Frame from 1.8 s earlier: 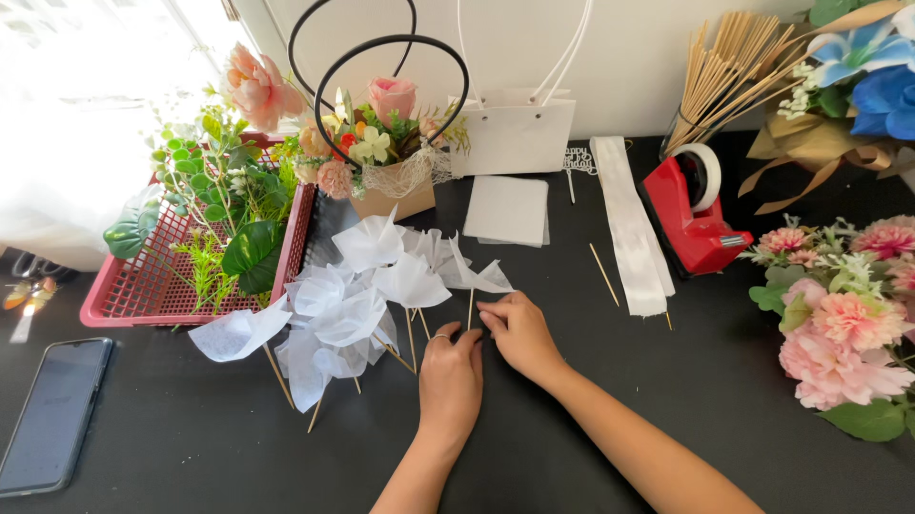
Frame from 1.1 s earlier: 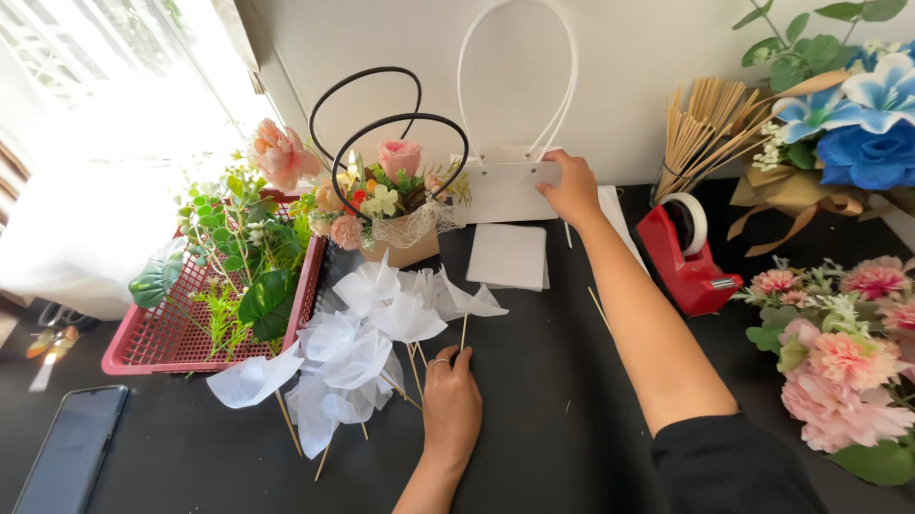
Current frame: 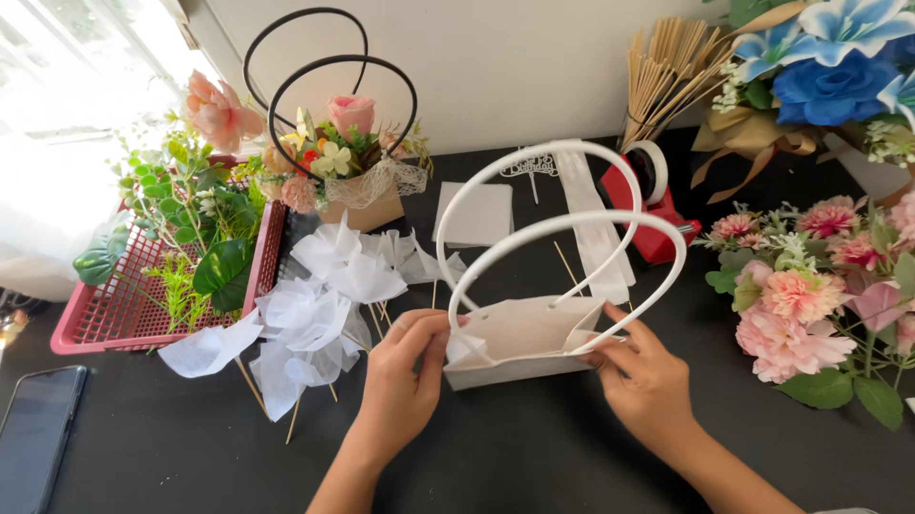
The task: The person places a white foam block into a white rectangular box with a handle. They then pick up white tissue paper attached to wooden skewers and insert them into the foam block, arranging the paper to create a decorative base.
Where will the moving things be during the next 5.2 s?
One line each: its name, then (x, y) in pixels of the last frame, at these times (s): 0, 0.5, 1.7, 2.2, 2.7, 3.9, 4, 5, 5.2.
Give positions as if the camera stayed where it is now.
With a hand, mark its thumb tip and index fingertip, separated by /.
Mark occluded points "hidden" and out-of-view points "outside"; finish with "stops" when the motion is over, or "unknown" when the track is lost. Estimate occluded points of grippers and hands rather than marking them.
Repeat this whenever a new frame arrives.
white paper box with loop handles: (523, 343) (527, 346) (524, 373) (520, 377) (519, 386) (523, 377) (524, 378) (502, 370) (500, 375)
left hand: (439, 333)/(461, 324) (483, 350)/(483, 341) (477, 394)/(466, 409) (477, 429)/(453, 410) (452, 434)/(475, 415) (473, 426)/(484, 408) (475, 414)/(483, 405) (415, 367)/(434, 364) (225, 311)/(230, 299)
right hand: (601, 350)/(584, 353) (599, 335)/(566, 329) (580, 387)/(564, 390) (594, 398)/(585, 384) (621, 433)/(565, 385) (526, 394)/(562, 417) (531, 399)/(573, 420) (556, 423)/(583, 423) (552, 422)/(574, 419)

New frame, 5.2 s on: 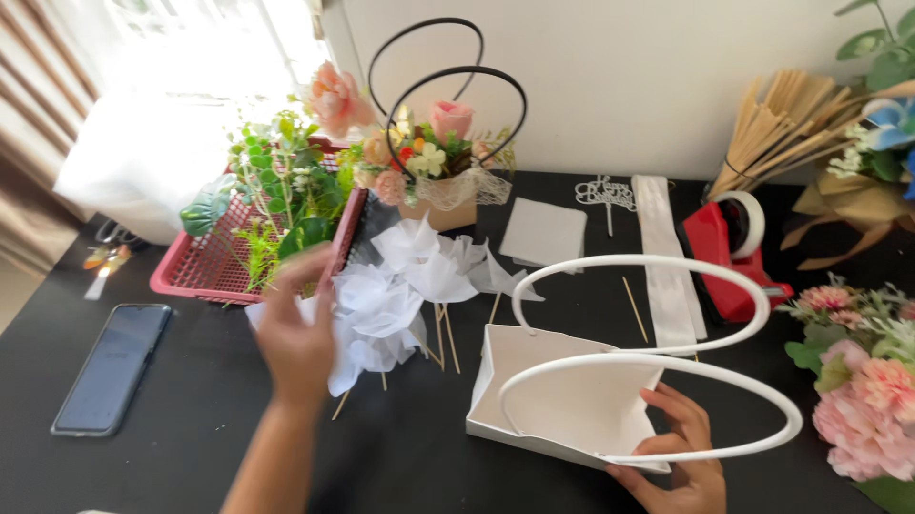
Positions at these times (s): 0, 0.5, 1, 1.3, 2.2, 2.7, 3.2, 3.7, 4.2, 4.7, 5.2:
white paper box with loop handles: (565, 400) (584, 399) (596, 399) (578, 401) (575, 394) (590, 399) (592, 424) (592, 424) (568, 440) (568, 417) (568, 408)
white foam block: (143, 160) (127, 157) (78, 116) (246, 123) (371, 412) (532, 391) (606, 389) (590, 389) (563, 378) (569, 394) (562, 402)
left hand: (322, 283)/(329, 273) (140, 173)/(31, 160) (122, 155)/(34, 136) (217, 239)/(127, 142) (229, 432)/(328, 358) (420, 375)/(471, 338) (515, 400)/(527, 329) (522, 434)/(533, 323) (511, 394)/(493, 320) (477, 360)/(501, 328) (478, 364)/(505, 348)
right hand: (608, 460)/(632, 463) (669, 449)/(668, 429) (685, 453)/(685, 446) (654, 440)/(664, 435) (657, 474)/(660, 460) (657, 483)/(661, 492) (711, 463)/(691, 472) (623, 468)/(575, 353) (599, 464)/(562, 345) (592, 459)/(549, 370) (587, 476)/(533, 378)

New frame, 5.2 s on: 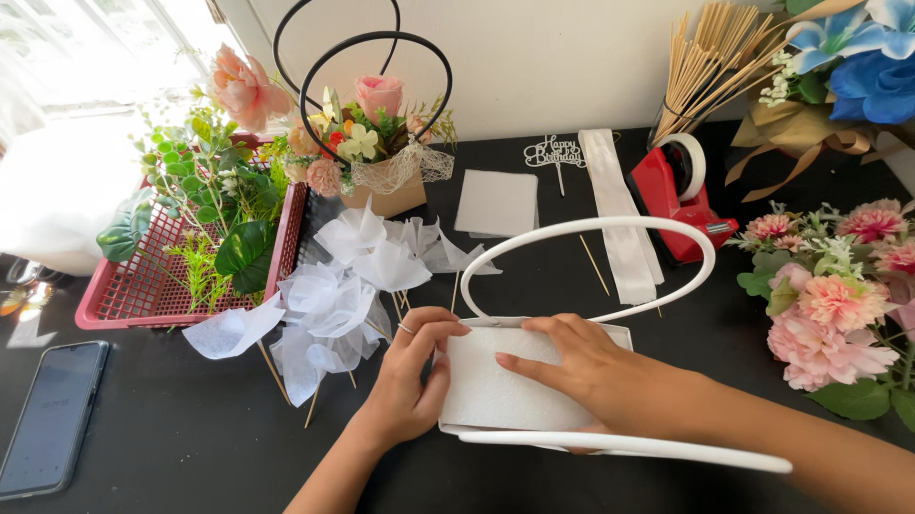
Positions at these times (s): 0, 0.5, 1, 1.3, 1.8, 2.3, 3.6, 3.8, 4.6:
white paper box with loop handles: (536, 383) (538, 377) (539, 376) (547, 379) (547, 379) (547, 379) (558, 360) (565, 367) (547, 396)
white foam block: (61, 200) (61, 200) (61, 200) (61, 200) (61, 200) (56, 187) (347, 387) (392, 396) (529, 361)
left hand: (437, 356)/(462, 336) (437, 368)/(464, 348) (439, 361)/(458, 350) (289, 325)/(281, 305) (42, 222)/outside (75, 211)/outside (241, 456)/(280, 376) (268, 432)/(328, 371) (452, 426)/(446, 342)
right hand: (563, 446)/(497, 360) (523, 424)/(474, 379) (556, 417)/(492, 383) (591, 380)/(547, 360) unknown

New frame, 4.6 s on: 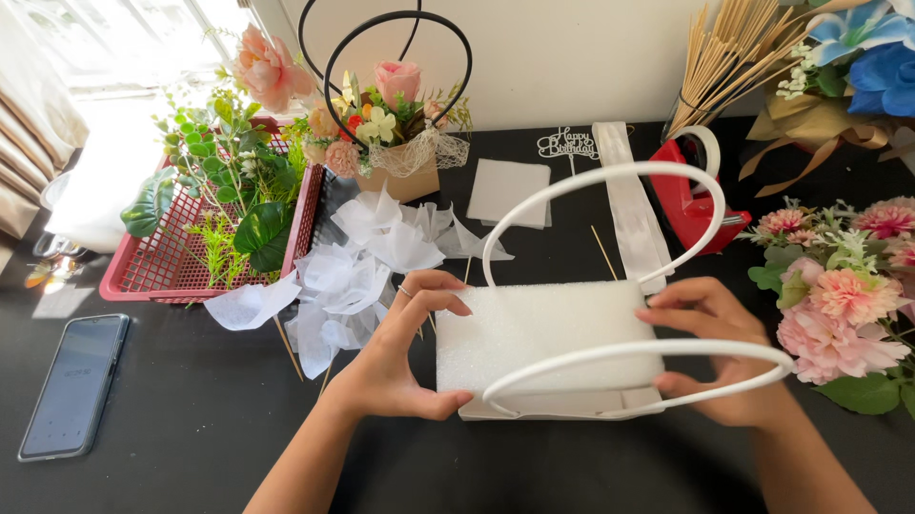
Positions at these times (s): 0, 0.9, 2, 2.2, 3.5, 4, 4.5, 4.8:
white paper box with loop handles: (558, 378) (555, 373) (551, 363) (550, 364) (555, 344) stops
white foam block: (543, 340) (547, 366) (540, 367) (540, 366) (549, 344) stops
left hand: (466, 399)/(463, 318) (465, 351)/(479, 306) (470, 365)/(486, 323) (459, 371)/(477, 319) (463, 337)/(460, 288) (335, 348)/(305, 326) (270, 338)/(257, 335) (287, 327)/(286, 326)
right hand: (652, 384)/(645, 313) (585, 423)/(527, 360) (547, 420)/(507, 352) (552, 419)/(513, 351) (641, 341)/(622, 311) (702, 352)/(663, 338) (618, 400)/(606, 355) (617, 399)/(608, 356)

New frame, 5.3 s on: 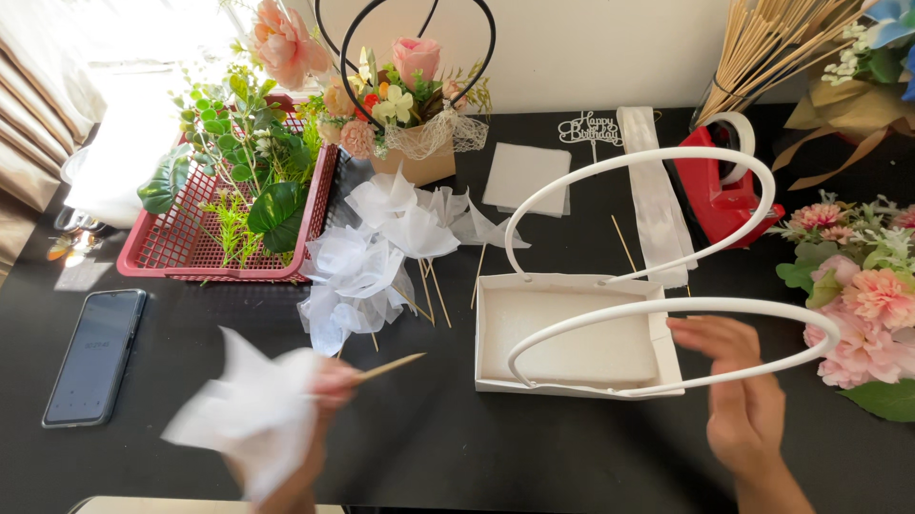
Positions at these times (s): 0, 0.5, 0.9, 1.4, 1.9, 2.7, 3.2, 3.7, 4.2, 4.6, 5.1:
white tissue paper on a skewer: (254, 411) (446, 421) (464, 424) (476, 428) (465, 415) (513, 427) (525, 427) (524, 420) (535, 416) (526, 406) (526, 405)
left hand: (240, 416)/(322, 385) (471, 398)/(473, 395) (483, 412)/(478, 404) (491, 404)/(490, 393) (470, 396)/(482, 390) (508, 402)/(513, 395) (514, 409)/(514, 396) (506, 402)/(501, 397) (512, 394)/(509, 394) (516, 384)/(505, 388) (515, 393)/(513, 382)
right hand: (725, 365)/(672, 339) (583, 340)/(562, 326) (544, 372)/(510, 348) (540, 369)/(505, 350) (541, 370)/(507, 350) (540, 370)/(506, 352) (541, 371)/(507, 351) (544, 360)/(505, 352) stops

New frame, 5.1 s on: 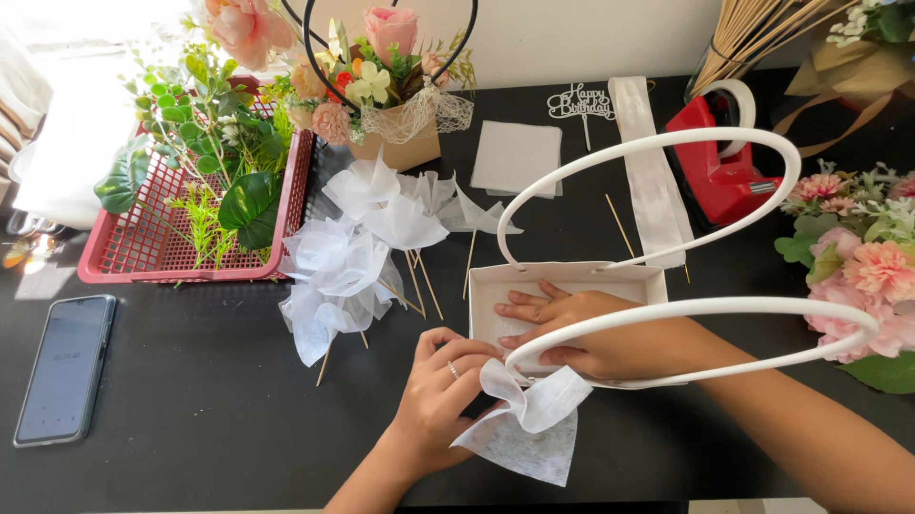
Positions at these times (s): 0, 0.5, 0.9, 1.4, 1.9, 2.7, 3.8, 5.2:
white tissue paper on a skewer: (526, 415) (527, 410) (527, 401) (530, 401) (525, 387) (525, 396) (530, 411) (522, 409)
white tissue paper on a skewer: (317, 321) (317, 321) (317, 321) (317, 321) (317, 321) (317, 321) (317, 321) (326, 361)
left hand: (513, 398)/(510, 385) (509, 396)/(509, 398) (509, 387)/(511, 388) (513, 390)/(507, 394) (512, 381)/(511, 383) (515, 383)/(511, 386) (512, 395)/(488, 353) (327, 379)/(320, 394)
right hand: (541, 360)/(502, 354) (541, 359)/(502, 353) (541, 365)/(504, 351) (541, 365)/(503, 349) (554, 371)/(511, 357) (543, 372)/(504, 352) (589, 459)/(551, 393) (611, 301)/(602, 303)

